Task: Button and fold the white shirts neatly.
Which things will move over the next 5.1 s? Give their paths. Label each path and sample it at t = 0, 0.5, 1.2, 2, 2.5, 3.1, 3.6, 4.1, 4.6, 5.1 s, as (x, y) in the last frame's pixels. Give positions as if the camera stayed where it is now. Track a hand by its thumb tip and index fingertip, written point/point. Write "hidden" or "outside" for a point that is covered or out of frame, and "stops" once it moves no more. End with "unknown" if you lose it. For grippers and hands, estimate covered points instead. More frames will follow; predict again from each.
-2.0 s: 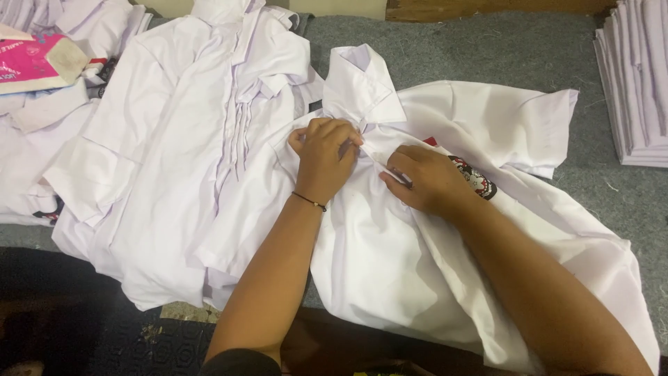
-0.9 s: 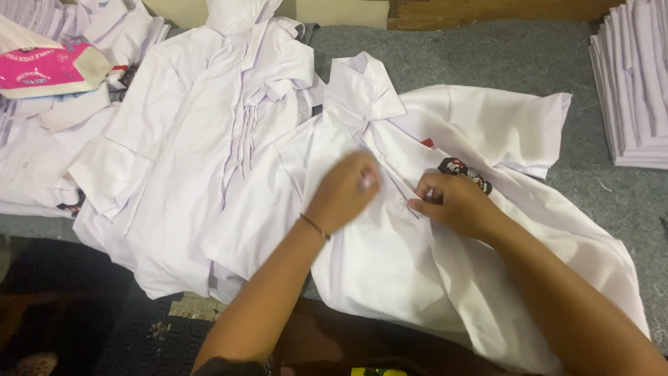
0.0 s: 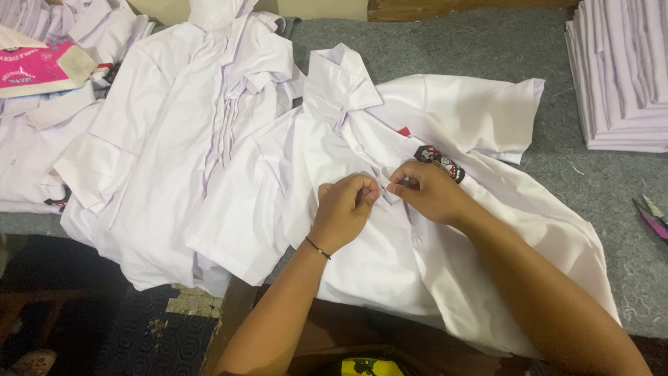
white short-sleeved shirt with badge: (415, 207) (414, 207) (412, 209) (406, 215) (403, 209) (400, 211) (402, 208) (402, 207) (410, 212) (410, 213)
left hand: (376, 193)/(376, 194) (377, 193)/(377, 194) (376, 194)/(374, 193) (376, 196)/(374, 196) (374, 194)/(371, 199) (375, 196)/(377, 191) (361, 193)/(370, 180) (358, 159)/(351, 133) (339, 140)/(336, 118) (378, 210)/(393, 198)
right hand: (395, 186)/(391, 187) (391, 185)/(386, 186) (384, 197)/(385, 187) (390, 197)/(391, 190) (392, 193)/(390, 192) (389, 192)/(389, 196) (465, 206)/(461, 196) (552, 231)/(556, 230) (539, 173)/(548, 160) (408, 232)/(414, 219)

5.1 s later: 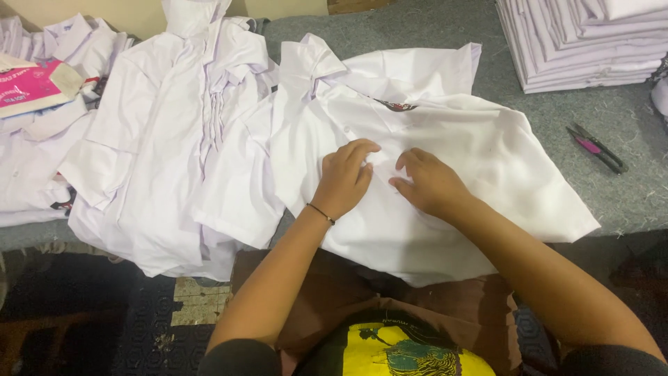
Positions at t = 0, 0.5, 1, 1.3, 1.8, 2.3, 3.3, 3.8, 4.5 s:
white short-sleeved shirt with badge: (397, 163) (394, 160) (393, 160) (392, 159) (396, 163) (398, 162) (391, 135) (390, 143) (389, 142)
left hand: (368, 164)/(379, 152) (352, 162)/(353, 153) (372, 170)/(370, 165) (415, 233)/(416, 227) (378, 176)/(381, 162) (387, 171)/(386, 162) (391, 157)/(390, 151) (394, 162)/(385, 156) (391, 158)/(390, 144)
right hand: (397, 180)/(401, 170) (428, 168)/(429, 164) (420, 212)/(423, 185) (450, 198)/(447, 192) (449, 171)/(439, 149) (409, 168)/(409, 152) (402, 156)/(402, 155) (400, 156)/(399, 161) (397, 162)/(395, 153)

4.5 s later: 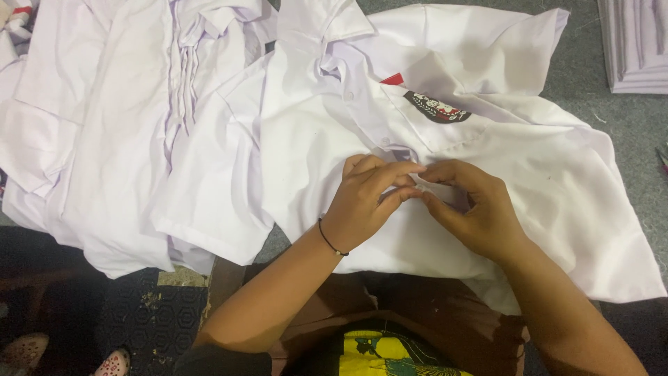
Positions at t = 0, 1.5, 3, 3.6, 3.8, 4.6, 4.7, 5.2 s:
left hand: (417, 189)/(419, 171) (416, 184)/(410, 195) (416, 185)/(418, 198) (415, 179)/(425, 193) (413, 178)/(421, 196) (411, 190)/(413, 190) (404, 191)/(403, 190) (399, 193)/(393, 196)
right hand: (425, 194)/(423, 180) (427, 195)/(424, 199) (427, 196)/(423, 200) (423, 195)/(428, 189) (426, 192)/(428, 188) (448, 189)/(446, 182) (463, 197)/(459, 190) (548, 234)/(530, 227)

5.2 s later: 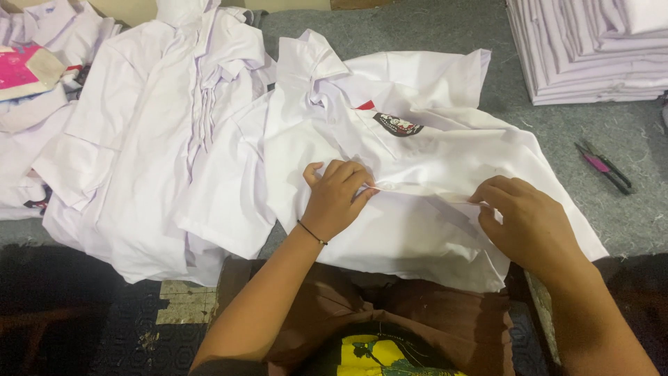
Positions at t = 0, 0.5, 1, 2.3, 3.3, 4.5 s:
left hand: (372, 188)/(368, 190) (425, 226)/(420, 215) (429, 224)/(429, 218) (429, 219)/(424, 214) (430, 217)/(420, 197) (431, 215)/(425, 215)
right hand: (489, 208)/(476, 204) (445, 218)/(444, 215) (449, 208)/(445, 204) (437, 211)/(432, 213) (439, 223)/(432, 216) (439, 223)/(435, 220)

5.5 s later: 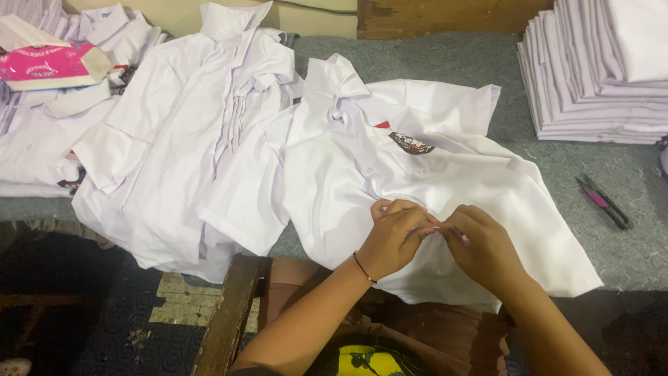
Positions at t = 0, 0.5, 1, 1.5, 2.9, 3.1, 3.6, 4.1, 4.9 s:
white short-sleeved shirt with badge: (403, 186) (402, 188) (393, 204) (391, 208) (389, 227) (391, 225) (393, 228) (392, 222) (391, 222)
left hand: (435, 230)/(432, 232) (408, 246)/(409, 228) (307, 216)/(292, 188) (287, 203)/(295, 185) (353, 117)/(358, 105) (359, 106)/(362, 101) (355, 110)/(354, 101) (345, 99)/(341, 88) (343, 104)/(343, 95)
right hand: (445, 227)/(444, 235) (450, 273)/(449, 283) (458, 250)/(452, 236) (508, 240)/(519, 246) (407, 102)/(400, 109) (397, 108)/(403, 113) (406, 126)/(409, 123) (400, 113)/(404, 119) (402, 117)/(403, 122)

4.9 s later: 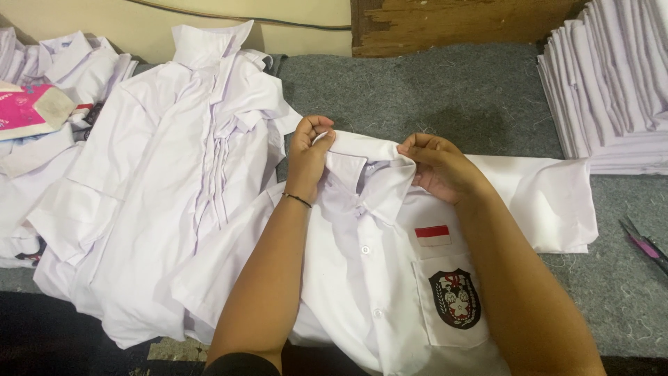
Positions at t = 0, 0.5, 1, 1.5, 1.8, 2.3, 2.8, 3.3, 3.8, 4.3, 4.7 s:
left hand: (331, 133)/(331, 123) (335, 143)/(341, 135) (381, 157)/(383, 139) (366, 148)/(368, 146) (362, 148)/(364, 143) (361, 148)/(361, 146) (371, 158)/(377, 153) (360, 136)/(357, 172) (382, 167)/(370, 171) (356, 161)/(358, 151) (352, 159)/(357, 146)
right hand: (399, 149)/(400, 153) (399, 149)/(400, 148) (405, 148)/(404, 124) (400, 153)/(400, 121) (389, 179)/(389, 143) (405, 188)/(393, 150) (409, 155)/(401, 144) (408, 135)/(414, 133) (402, 148)/(401, 144) (413, 139)/(414, 138) (418, 133)/(417, 132)

